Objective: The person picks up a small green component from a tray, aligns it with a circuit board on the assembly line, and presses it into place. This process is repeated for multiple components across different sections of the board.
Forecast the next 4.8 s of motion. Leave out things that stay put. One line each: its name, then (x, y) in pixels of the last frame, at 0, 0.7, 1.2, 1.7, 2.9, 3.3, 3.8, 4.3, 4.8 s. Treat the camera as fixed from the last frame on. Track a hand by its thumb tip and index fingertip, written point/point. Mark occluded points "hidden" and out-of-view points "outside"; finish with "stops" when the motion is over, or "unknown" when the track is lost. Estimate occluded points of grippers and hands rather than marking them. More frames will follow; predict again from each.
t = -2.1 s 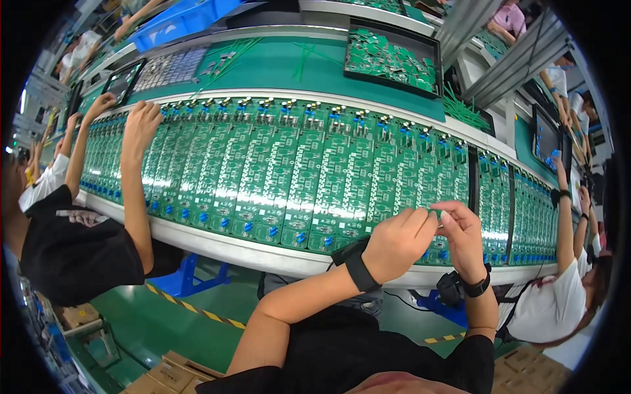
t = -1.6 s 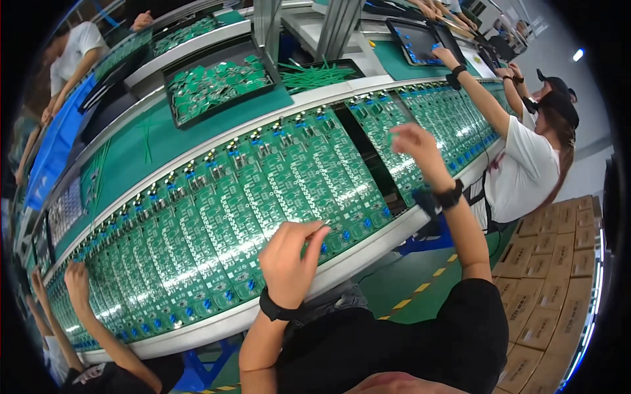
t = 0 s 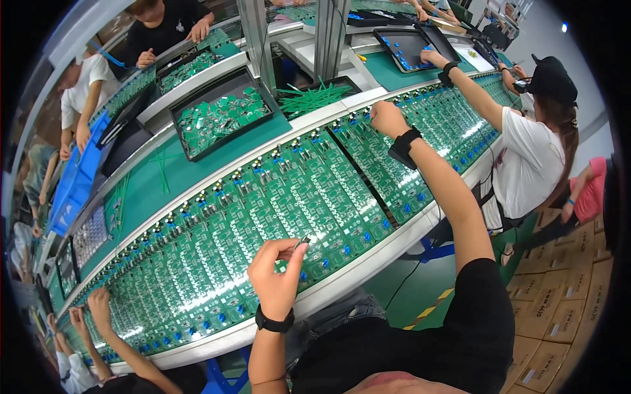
small green component: (304, 240) (315, 170) (354, 154) (382, 117) (375, 115) (373, 114) (375, 115) (374, 112) (377, 117)
small green component: hidden hidden hidden hidden (210, 119) (211, 113) (227, 217) (231, 314) (234, 325)
left hand: (301, 246)/(296, 244) (316, 188)/(319, 179) (325, 165)/(318, 157) (233, 126)/(222, 123) (210, 119)/(206, 116) (210, 112)/(209, 111) (215, 211)/(219, 206) (226, 316)/(225, 313) (230, 326)/(228, 320)
right hand: (376, 116)/(375, 116) (329, 151)/(323, 159) (368, 147)/(358, 145) (386, 122)/(384, 116) (381, 121)/(378, 117) (379, 118)/(377, 114) (381, 119)/(379, 115) (379, 117)/(377, 112) (386, 118)/(384, 115)

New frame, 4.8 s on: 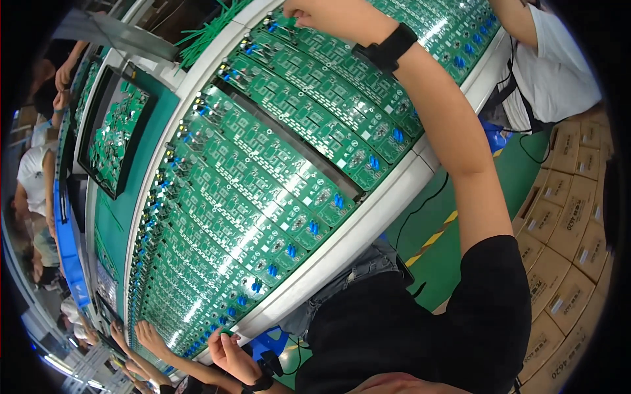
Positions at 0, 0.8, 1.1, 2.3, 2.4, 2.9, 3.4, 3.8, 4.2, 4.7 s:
small green component: (225, 332) (230, 329) (233, 328) (240, 334) (240, 335) (235, 333) (239, 321) (245, 321) stops
green circuit board panel: hidden hidden hidden (406, 27) (406, 27) (406, 27) (420, 6) (422, 3) (418, 12) (400, 19)
left hand: (221, 336)/(218, 330) (226, 332)/(223, 326) (227, 332)/(224, 326) (235, 337)/(231, 331) (236, 339)/(233, 334) (232, 337)/(227, 331) (237, 324)/(234, 321) (241, 323)/(238, 320) stops
right hand: (305, 16)/(301, 13) (306, 16)/(302, 12) (304, 15)/(304, 14) (301, 21)/(293, 17) (297, 25)/(289, 21) (305, 14)/(307, 1) outside outside/(478, 4) outside/(475, 7) (438, 5)/(469, 15)

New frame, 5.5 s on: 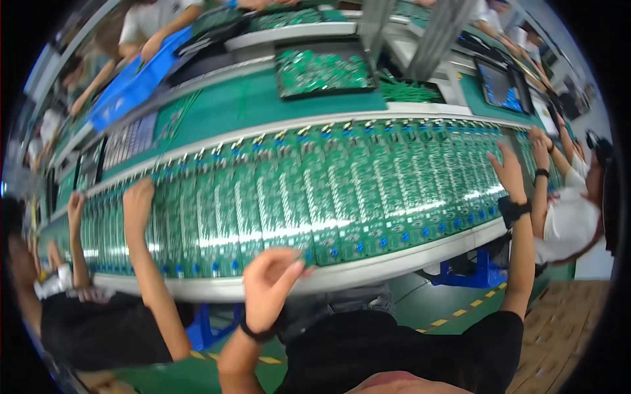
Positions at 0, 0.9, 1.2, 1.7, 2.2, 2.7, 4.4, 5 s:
small green component: (301, 257) (452, 124) (448, 127) stops
small green component: hidden hidden hidden (299, 88) (292, 82) (301, 82) (292, 86) (289, 75)
left hand: (300, 267)/(297, 257) (311, 93)/(306, 89) (301, 95)/(295, 94) (299, 89)/(294, 89) (295, 79)/(290, 83) (303, 80)/(300, 83) (291, 89)/(289, 86) (292, 81)/(294, 73)
right hand: (487, 159)/(495, 147) (456, 128)/(456, 118) (451, 134)/(451, 123) (454, 140)/(453, 130) (453, 137)/(450, 129) (452, 136)/(448, 129) (454, 138)/(453, 130) (452, 134)/(448, 125)

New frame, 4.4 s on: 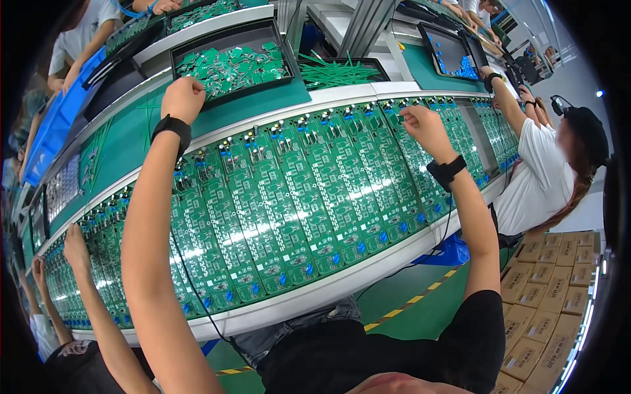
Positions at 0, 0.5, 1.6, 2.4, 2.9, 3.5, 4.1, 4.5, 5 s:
small green component: (401, 118) (396, 115) (414, 115) (414, 111) (414, 111) (408, 111) hidden hidden hidden
small green component: (202, 90) (192, 81) (217, 86) (211, 88) (209, 87) (204, 79) (292, 91) (380, 98) (414, 112)
left hand: (201, 94)/(199, 91) (197, 86)/(198, 76) (215, 87)/(209, 83) (210, 88)/(203, 88) (207, 86)/(204, 85) (205, 79)/(203, 78) (286, 98)/(283, 88) (269, 93)/(266, 82) (222, 90)/(219, 86)
right hand: (405, 123)/(403, 113) (402, 118)/(397, 108) (418, 115)/(416, 107) (418, 117)/(417, 109) (417, 117)/(416, 110) (414, 116)/(410, 109) (375, 103)/(376, 86) (381, 101)/(380, 95) (413, 116)/(416, 114)

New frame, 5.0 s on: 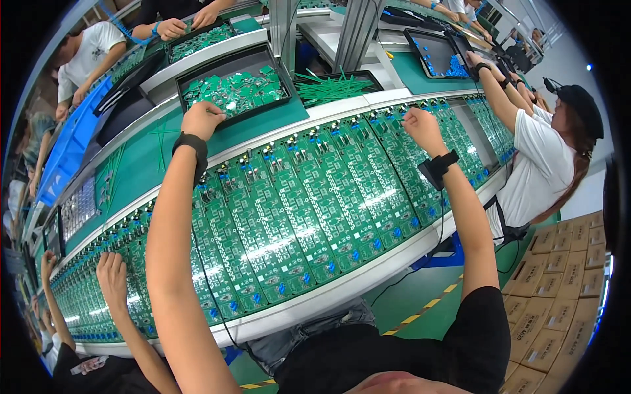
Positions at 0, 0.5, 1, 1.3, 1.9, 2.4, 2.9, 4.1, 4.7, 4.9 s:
small green component: hidden (214, 118) (233, 103) (276, 128) (277, 125) (343, 130) (418, 113) (415, 113) hidden hidden
small green component: hidden hidden hidden hidden hidden hidden hidden (216, 105) (274, 99) (313, 103)
left hand: (220, 116)/(217, 112) (211, 125)/(214, 117) (230, 105)/(230, 100) (275, 120)/(274, 112) (279, 132)/(278, 118) (331, 134)/(327, 111) (221, 115)/(213, 110) (215, 108)/(213, 100) (264, 96)/(265, 92) (303, 103)/(304, 97)
right hand: (404, 123)/(407, 120) (405, 119)/(407, 119) (403, 112)/(406, 114) (409, 113)/(410, 114) (404, 119)/(405, 117) (353, 133)/(346, 121) (420, 116)/(421, 113) (419, 117)/(418, 114) (407, 104)/(410, 98) (343, 110)/(340, 102)

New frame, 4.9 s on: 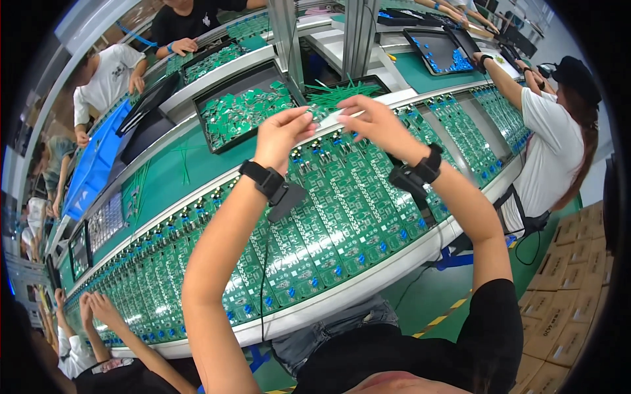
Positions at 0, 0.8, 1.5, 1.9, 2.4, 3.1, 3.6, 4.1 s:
small green component: (318, 113) (422, 114) (428, 117) (428, 116) (424, 112) (423, 115) (422, 111) (421, 110)
small green component: hidden (365, 237) (334, 251) (332, 241) (319, 241) (321, 242) (325, 241) (330, 244)
left hand: (308, 114)/(310, 108) (357, 239)/(358, 234) (329, 255)/(330, 252) (330, 246)/(330, 242) (315, 246)/(315, 241) (317, 248)/(317, 245) (320, 249)/(320, 245) (325, 248)/(326, 245)
right hand: (346, 118)/(345, 110) (422, 114)/(420, 107) (435, 116)/(430, 112) (432, 113)/(428, 112) (425, 117)/(426, 112) (426, 119)/(425, 115) (427, 113)/(425, 111) (426, 113)/(424, 111)

